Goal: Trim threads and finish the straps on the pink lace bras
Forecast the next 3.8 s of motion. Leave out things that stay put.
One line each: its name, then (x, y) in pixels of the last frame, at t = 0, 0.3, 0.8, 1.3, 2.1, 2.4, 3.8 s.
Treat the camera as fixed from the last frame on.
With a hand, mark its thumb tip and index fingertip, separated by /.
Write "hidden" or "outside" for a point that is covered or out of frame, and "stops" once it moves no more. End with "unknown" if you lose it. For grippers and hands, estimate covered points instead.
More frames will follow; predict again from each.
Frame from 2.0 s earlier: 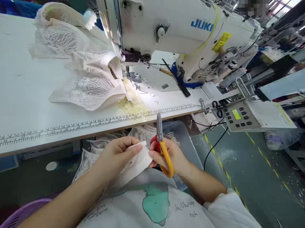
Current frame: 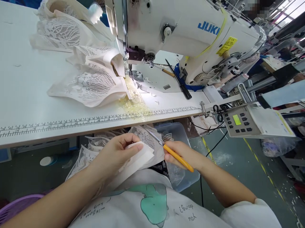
orange and red scissors: (166, 147) (161, 154) (161, 158) (160, 159) (170, 151) (155, 150) (220, 141)
pink lace bra: (126, 168) (123, 168) (122, 166) (121, 165) (122, 166) (122, 169) (106, 162)
left hand: (145, 144)/(138, 150) (144, 144)/(138, 146) (144, 143)/(138, 144) (142, 142)/(137, 144) (144, 142)/(137, 141) (140, 144)/(135, 143) (80, 198)/(99, 182)
right hand: (160, 159)/(170, 157) (156, 173)/(165, 159) (154, 181)/(165, 163) (152, 182)/(165, 166) (154, 159)/(163, 153) (140, 158)/(149, 148) (198, 141)/(204, 142)

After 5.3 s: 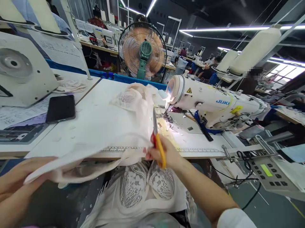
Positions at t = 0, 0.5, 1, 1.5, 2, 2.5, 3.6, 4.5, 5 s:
orange and red scissors: (157, 139) outside (196, 206) (198, 191) (181, 174) (180, 165) (189, 187) (195, 183) (193, 176)
pink lace bra: (100, 158) (128, 219) (137, 204) (145, 209) (142, 210) (147, 200) (152, 199) (150, 204) (153, 197)
right hand: (145, 150)/(151, 145) outside (187, 213)/(190, 208) (201, 212)/(192, 199) (186, 194)/(190, 176) (179, 176)/(178, 177) (182, 190)/(184, 185) (186, 187)/(188, 181) (183, 183)/(188, 179)

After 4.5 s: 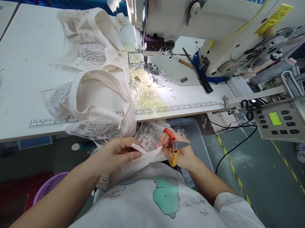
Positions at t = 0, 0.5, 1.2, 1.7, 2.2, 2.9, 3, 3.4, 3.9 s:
orange and red scissors: (173, 146) (172, 139) (165, 144) (163, 145) (171, 152) (172, 151) (171, 151) (173, 149) (163, 149)
pink lace bra: (125, 168) (129, 161) (146, 163) (139, 162) (132, 168) (131, 168) (130, 168) (132, 168) (134, 173)
left hand: (142, 154)/(143, 153) (136, 146)/(138, 145) (154, 146)/(151, 147) (150, 138)/(145, 143) (149, 141)/(143, 149) (152, 143)/(143, 151) (152, 143)/(143, 151) (151, 144)/(147, 151) (153, 146)/(149, 155)
right hand: (162, 150)/(164, 146) (160, 147)/(166, 142) (158, 146)/(160, 141) (152, 150)/(159, 144) (170, 169)/(177, 155) (168, 171)/(180, 156) (168, 170)/(180, 155) (164, 159)/(180, 155) (150, 159)/(165, 155)

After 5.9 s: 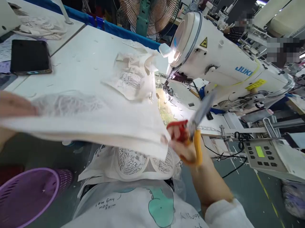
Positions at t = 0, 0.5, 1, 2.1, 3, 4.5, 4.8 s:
orange and red scissors: (191, 132) (191, 196) (195, 183) (178, 139) (178, 154) (183, 156) (180, 161)
pink lace bra: (93, 124) (128, 176) (138, 171) (133, 166) (141, 165) (151, 165) (146, 166)
right hand: (168, 141)/(181, 140) (177, 210)/(185, 201) (178, 184)/(184, 182) (173, 149)/(175, 148) (164, 159)/(168, 159) (176, 161)/(175, 157) (180, 176)/(184, 167)

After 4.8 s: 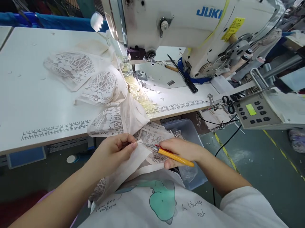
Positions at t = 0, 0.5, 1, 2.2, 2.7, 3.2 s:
orange and red scissors: (162, 151) (163, 149) (165, 148) hidden (229, 138) (165, 99)
pink lace bra: (122, 170) (120, 171) (120, 170) hidden (130, 154) hidden
right hand: (160, 169)/(169, 155) (157, 166)/(172, 154) (152, 159)/(168, 151) unknown

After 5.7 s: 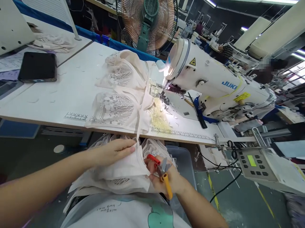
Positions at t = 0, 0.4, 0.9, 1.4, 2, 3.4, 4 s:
orange and red scissors: (162, 172) (153, 149) (138, 156) (149, 146) (162, 145) (166, 155) (175, 151)
pink lace bra: (119, 166) (114, 171) (105, 187) (112, 175) (126, 163) (131, 171) (140, 168)
right hand: (151, 182)/(153, 174) (153, 160)/(159, 158) (135, 171)/(148, 160) (145, 165)/(151, 153) (151, 149)/(156, 145) (161, 158)/(166, 157) (167, 162)/(169, 156)

